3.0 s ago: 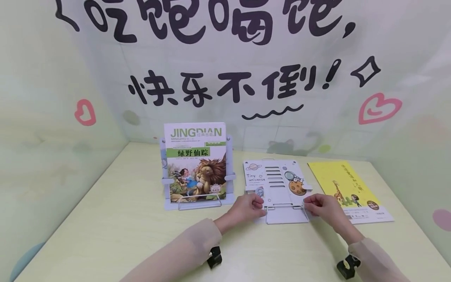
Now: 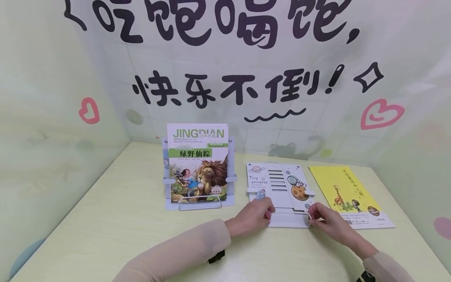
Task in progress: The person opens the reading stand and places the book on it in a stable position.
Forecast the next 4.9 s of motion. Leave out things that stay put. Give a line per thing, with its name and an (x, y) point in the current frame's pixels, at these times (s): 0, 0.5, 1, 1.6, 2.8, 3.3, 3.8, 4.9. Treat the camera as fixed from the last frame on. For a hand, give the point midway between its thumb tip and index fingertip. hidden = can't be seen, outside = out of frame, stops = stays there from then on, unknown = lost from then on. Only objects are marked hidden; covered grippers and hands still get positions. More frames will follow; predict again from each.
white reading stand with space cartoons: (280, 191) (281, 191) (280, 190) (280, 190) (286, 186) (288, 183) (289, 184) (291, 187)
left hand: (264, 216) (254, 180) (246, 176) (245, 180) (248, 174) (249, 170) (261, 146) (303, 160)
right hand: (301, 218) (313, 186) (307, 184) (301, 187) (309, 182) (314, 184) (318, 186) (320, 196)

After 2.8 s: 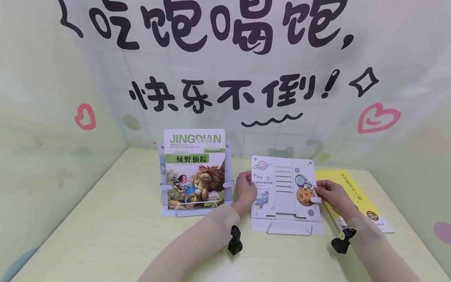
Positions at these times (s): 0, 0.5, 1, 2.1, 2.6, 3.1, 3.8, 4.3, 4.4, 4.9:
white reading stand with space cartoons: (284, 190) (286, 188) (287, 189) (289, 192) (288, 193) (285, 196) (277, 202) (273, 204) stops
left hand: (246, 178) (247, 174) (258, 151) (300, 164) (300, 165) (300, 170) (289, 184) (284, 187) (283, 187) (280, 188)
right hand: (308, 186) (312, 188) (315, 190) (318, 201) (325, 201) (324, 194) (311, 192) (306, 195) (306, 196) (312, 200)

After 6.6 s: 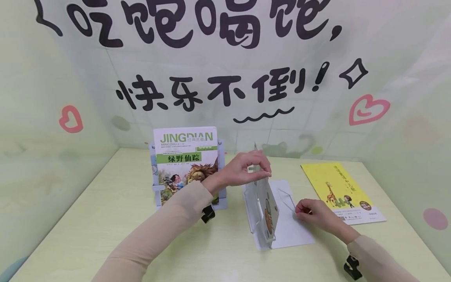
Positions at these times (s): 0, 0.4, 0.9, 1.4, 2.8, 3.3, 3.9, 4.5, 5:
white reading stand with space cartoons: (265, 200) (265, 197) (270, 196) (273, 196) (278, 198) (279, 199) (274, 196) stops
left hand: (262, 175) (265, 172) (279, 171) (285, 172) (296, 176) stops

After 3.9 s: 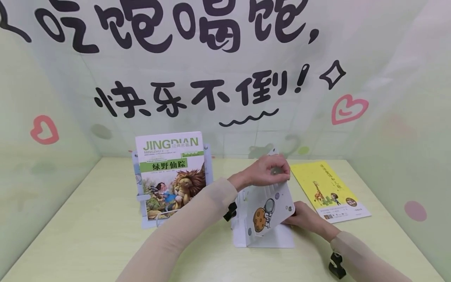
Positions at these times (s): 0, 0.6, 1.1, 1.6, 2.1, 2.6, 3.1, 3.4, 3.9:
white reading stand with space cartoons: (262, 198) (262, 199) (263, 199) (265, 197) (264, 195) (266, 195) (266, 186) (265, 179) (261, 170)
left hand: (281, 178) (281, 178) (282, 179) (274, 155) (257, 162) (255, 163) (241, 160) (235, 162) (228, 166)
right hand: (272, 216) (271, 217) (275, 219) (276, 228) (267, 224) (271, 224) (293, 203) (296, 189) (290, 169)

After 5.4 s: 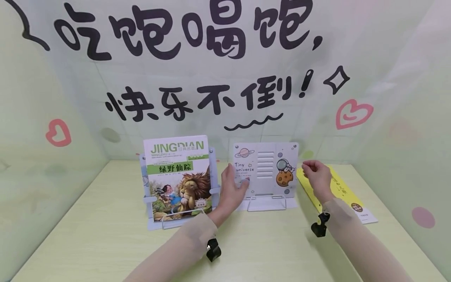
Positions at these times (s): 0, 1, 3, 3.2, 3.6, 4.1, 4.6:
yellow book with giraffe cover: (336, 193) (336, 193) (333, 196) (334, 195) (339, 189) (316, 162) (280, 141)
left hand: (232, 172) (290, 202) (313, 212) (314, 213) (312, 211) (284, 185) (246, 160)
right hand: (298, 164) (355, 199) (353, 217) unknown

